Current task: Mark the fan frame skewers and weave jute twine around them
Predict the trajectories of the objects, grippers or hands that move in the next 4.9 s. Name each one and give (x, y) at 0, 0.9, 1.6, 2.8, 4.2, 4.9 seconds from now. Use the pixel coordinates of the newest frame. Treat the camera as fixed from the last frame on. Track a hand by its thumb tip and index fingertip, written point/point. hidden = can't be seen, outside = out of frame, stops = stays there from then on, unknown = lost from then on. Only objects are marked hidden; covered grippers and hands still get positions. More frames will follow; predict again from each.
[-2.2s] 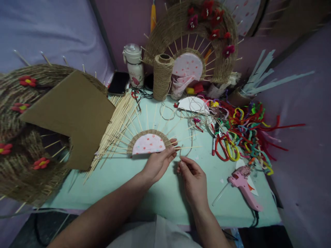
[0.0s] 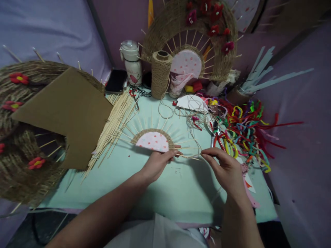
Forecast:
jute twine strand: (195, 154) (186, 150) (188, 151) (196, 160) (195, 152) (191, 142)
left hand: (177, 150)/(180, 147) (181, 154)/(182, 153) (181, 155)/(181, 154) (174, 146)/(175, 142) (176, 149)/(177, 145) (178, 151)/(179, 150)
right hand: (203, 154)/(202, 154) (193, 146)/(194, 148) (191, 144)/(193, 147) (177, 157)/(178, 154) (183, 153)/(182, 154) (184, 152)/(189, 152)

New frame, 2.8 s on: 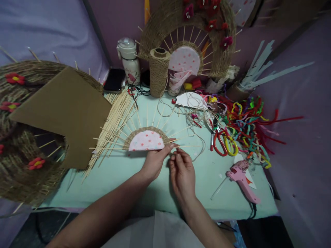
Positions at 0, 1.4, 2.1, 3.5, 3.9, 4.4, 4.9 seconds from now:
jute twine strand: (195, 158) (195, 150) (191, 139) stops
left hand: (173, 144)/(175, 140) (176, 147)/(177, 143) (177, 149)/(178, 148) (175, 145)/(177, 144) (176, 147)/(177, 142) (177, 147)/(177, 144) (177, 148)/(178, 145)
right hand: (177, 155)/(177, 152) (183, 150)/(182, 152) (183, 150)/(189, 150) (198, 150)/(201, 152) (180, 152)/(180, 155) (180, 148)/(182, 155) (180, 151)/(184, 158)

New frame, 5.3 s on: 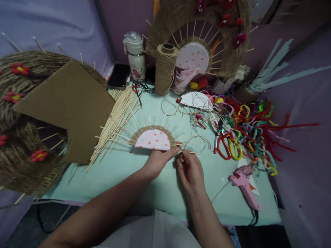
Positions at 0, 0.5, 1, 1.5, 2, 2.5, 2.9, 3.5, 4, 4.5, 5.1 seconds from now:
jute twine strand: (193, 138) (191, 137) (193, 138) (193, 140) (193, 140) (193, 142) (194, 142) (194, 147) (197, 145) stops
right hand: (184, 150)/(185, 156) (187, 149)/(181, 151) (185, 151)/(187, 147) (184, 149)/(189, 147) (185, 150)/(191, 148) (190, 150)/(189, 150) (191, 153)/(193, 152) (206, 154)/(203, 151) (220, 151)/(217, 148) (216, 154)/(228, 147) (200, 163)/(202, 164)

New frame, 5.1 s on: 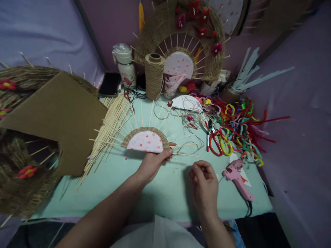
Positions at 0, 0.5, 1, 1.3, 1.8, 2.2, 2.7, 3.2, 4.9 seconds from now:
small polka-dot fan frame with skewers: (145, 140) (146, 141) (148, 142) (149, 142) (148, 139) (149, 140) (150, 140) (146, 138) (136, 122)
pink hot glue gun: (236, 176) (236, 176) (236, 176) (236, 176) (236, 176) (236, 176) (236, 176) (236, 176) (229, 154)
jute twine strand: (189, 143) (189, 144) (189, 147) (189, 147) (189, 144) (189, 146) (189, 146) (188, 143) (177, 129)
left hand: (173, 149)/(174, 145) (173, 151)/(175, 147) (175, 152)/(176, 148) (176, 153)/(176, 149) (169, 145)/(172, 139) (169, 146)/(172, 140) (170, 147)/(173, 140) (166, 144)/(171, 139) (158, 127)/(160, 123)
right hand: (194, 162)/(196, 163) (179, 155)/(178, 156) (179, 156)/(180, 161) (179, 156)/(182, 160) (184, 153)/(179, 155) (181, 152)/(184, 151) (181, 153)/(187, 152) (180, 156)/(184, 154) (227, 159)/(214, 154)

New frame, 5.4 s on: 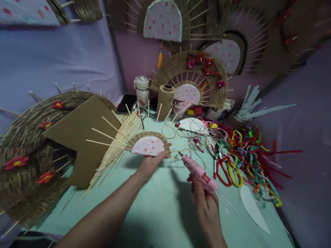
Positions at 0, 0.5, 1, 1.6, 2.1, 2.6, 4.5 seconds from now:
small polka-dot fan frame with skewers: (148, 144) (148, 144) (149, 144) (149, 145) (149, 144) (149, 144) (160, 150)
pink hot glue gun: (201, 176) (198, 174) (197, 174) (197, 174) (197, 174) (197, 173) (208, 190)
left hand: (167, 151)/(169, 149) (167, 151)/(168, 152) (167, 150)/(169, 150) (168, 151)/(169, 150) (168, 151)/(169, 149) (168, 151)/(169, 149) (167, 173)/(168, 165)
right hand: (195, 181)/(187, 178) (194, 178)/(186, 176) (194, 178)/(186, 177) (193, 177)/(185, 175) (192, 177)/(185, 175) (192, 178)/(186, 176) (212, 188)/(200, 190)

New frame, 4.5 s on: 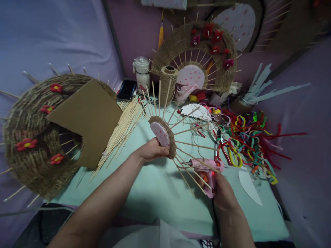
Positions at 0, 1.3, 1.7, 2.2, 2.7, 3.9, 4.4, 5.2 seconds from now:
small polka-dot fan frame with skewers: (162, 133) (160, 131) (159, 125) (159, 125) (163, 127) (163, 128) stops
pink hot glue gun: (208, 169) hidden (258, 191) (243, 184) (244, 192) stops
left hand: (170, 153)/(170, 147) (170, 149)/(172, 144) (173, 137)/(170, 135) (173, 135)/(170, 134) (177, 140)/(174, 137) (177, 140)/(174, 138) (178, 141)/(176, 140) (177, 142)/(175, 140)

